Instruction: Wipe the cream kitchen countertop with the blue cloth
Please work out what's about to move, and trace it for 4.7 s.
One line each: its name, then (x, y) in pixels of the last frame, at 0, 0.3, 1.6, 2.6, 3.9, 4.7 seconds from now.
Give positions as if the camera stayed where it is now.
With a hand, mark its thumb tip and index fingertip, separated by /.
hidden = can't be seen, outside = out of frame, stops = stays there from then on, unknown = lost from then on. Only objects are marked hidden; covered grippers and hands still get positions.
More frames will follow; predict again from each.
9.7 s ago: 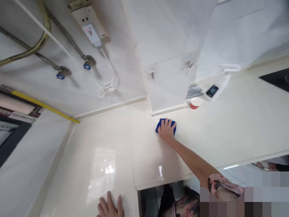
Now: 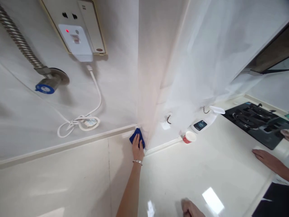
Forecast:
blue cloth: (137, 138) (136, 129) (172, 198) outside (175, 149) (171, 149)
left hand: (140, 141)/(139, 134) (137, 131)/(138, 125) (171, 194)/(170, 181) outside (117, 199)/(107, 188) (117, 201)/(107, 191)

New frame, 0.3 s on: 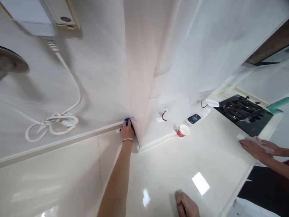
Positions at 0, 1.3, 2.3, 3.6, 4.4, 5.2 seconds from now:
blue cloth: (129, 125) (166, 193) outside (169, 144) (165, 144) (138, 173)
left hand: (129, 127)/(130, 120) (165, 189)/(165, 176) outside/(185, 210) (109, 200)/(97, 190) (109, 201)/(98, 192) (108, 202)/(97, 192)

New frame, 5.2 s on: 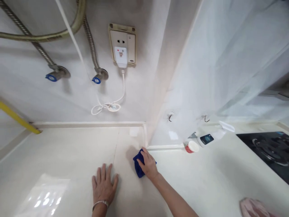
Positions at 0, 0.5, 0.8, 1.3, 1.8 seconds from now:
blue cloth: (142, 163) (149, 157) (146, 155) (161, 174) (161, 192)
left hand: (115, 175)/(110, 165) (115, 175)/(110, 166) (114, 175)/(110, 165) (113, 174)/(109, 164) (153, 188)/(148, 171)
right hand: (139, 157)/(140, 149) (144, 150)/(144, 144) (141, 147)/(141, 145) (163, 163)/(163, 159) (165, 181)/(167, 184)

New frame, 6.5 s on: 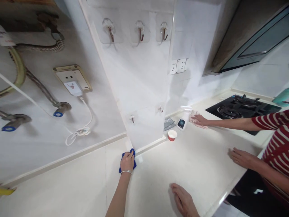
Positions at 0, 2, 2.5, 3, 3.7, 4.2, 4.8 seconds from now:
blue cloth: (128, 161) (144, 175) (151, 184) (158, 179) (162, 194) (159, 188) (197, 167)
left hand: (132, 156)/(133, 152) (149, 185)/(155, 182) (143, 179)/(142, 176) (152, 198)/(152, 192) (154, 205)/(155, 203) (122, 190)/(118, 183) (101, 206)/(89, 203)
right hand: (177, 194)/(172, 191) (175, 183)/(171, 181) (156, 181)/(156, 180) (173, 193)/(166, 186) (172, 200)/(166, 197) (155, 200)/(149, 186) (191, 163)/(194, 156)

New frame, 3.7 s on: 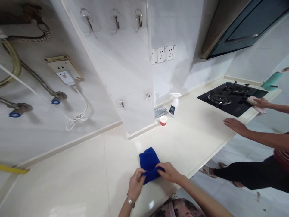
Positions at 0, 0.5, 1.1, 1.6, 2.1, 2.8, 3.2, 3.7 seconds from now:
blue cloth: (150, 165) (149, 161) (182, 145) (143, 143) (134, 176) (135, 185) outside outside
left hand: (143, 172)/(144, 171) (118, 164)/(114, 160) (101, 177)/(92, 176) (101, 176)/(93, 176) (103, 174)/(94, 172) outside outside unknown
right hand: (158, 168)/(154, 167) (145, 170)/(140, 160) (177, 142)/(181, 136) (136, 144)/(141, 135) (128, 188)/(125, 173) (133, 198)/(124, 188) outside outside

